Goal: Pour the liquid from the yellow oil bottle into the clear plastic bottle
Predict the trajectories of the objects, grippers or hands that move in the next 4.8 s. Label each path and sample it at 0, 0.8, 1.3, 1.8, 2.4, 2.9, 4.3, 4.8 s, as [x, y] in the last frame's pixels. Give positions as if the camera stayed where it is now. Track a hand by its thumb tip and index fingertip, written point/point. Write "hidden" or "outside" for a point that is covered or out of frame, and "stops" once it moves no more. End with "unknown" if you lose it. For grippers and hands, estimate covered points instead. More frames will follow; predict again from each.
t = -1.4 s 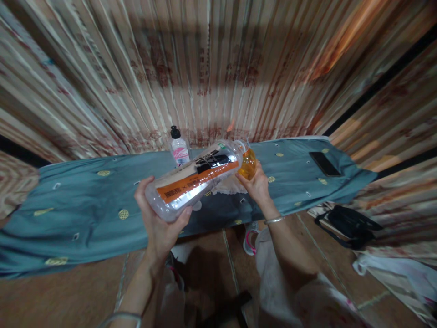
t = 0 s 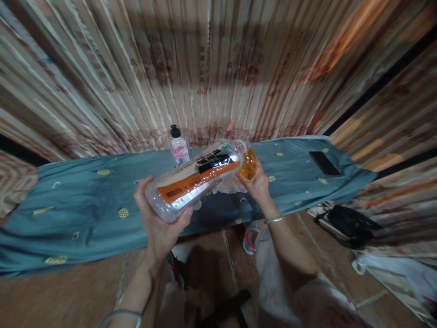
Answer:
large clear plastic bottle with orange label: [195, 179] [195, 179] [195, 179] [196, 179] [195, 179] [196, 179] [200, 181] [214, 176]
left hand: [192, 205]/[154, 177] [192, 205]/[155, 177] [192, 205]/[153, 178] [192, 205]/[155, 176] [192, 205]/[155, 177] [193, 204]/[155, 176] [197, 207]/[160, 182] [209, 203]/[171, 179]

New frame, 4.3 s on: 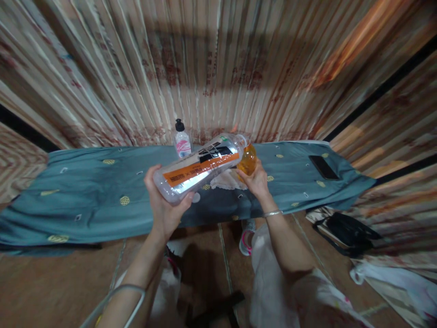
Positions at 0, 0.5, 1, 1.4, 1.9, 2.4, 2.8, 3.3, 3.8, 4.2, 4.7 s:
large clear plastic bottle with orange label: [199, 169] [213, 165] [219, 163] [217, 166] [219, 167] [223, 167] [221, 166] [217, 168] stops
left hand: [195, 192]/[162, 167] [206, 189]/[173, 165] [213, 187]/[178, 162] [211, 191]/[180, 168] [214, 194]/[182, 170] [220, 192]/[186, 167] [218, 194]/[184, 167] [212, 193]/[178, 168] [212, 191]/[179, 164] stops
right hand: [234, 169]/[250, 157] [238, 166]/[252, 158] stops

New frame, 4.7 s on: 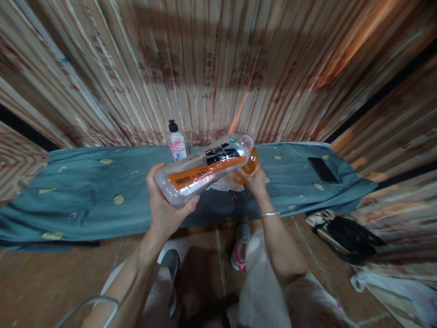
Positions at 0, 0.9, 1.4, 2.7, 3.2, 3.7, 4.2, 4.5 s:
left hand: [199, 194]/[166, 165] [199, 195]/[165, 165] [196, 195]/[164, 165] [197, 195]/[163, 165] [197, 195]/[163, 166] [194, 196]/[160, 167] [190, 196]/[159, 168] [187, 197]/[156, 168]

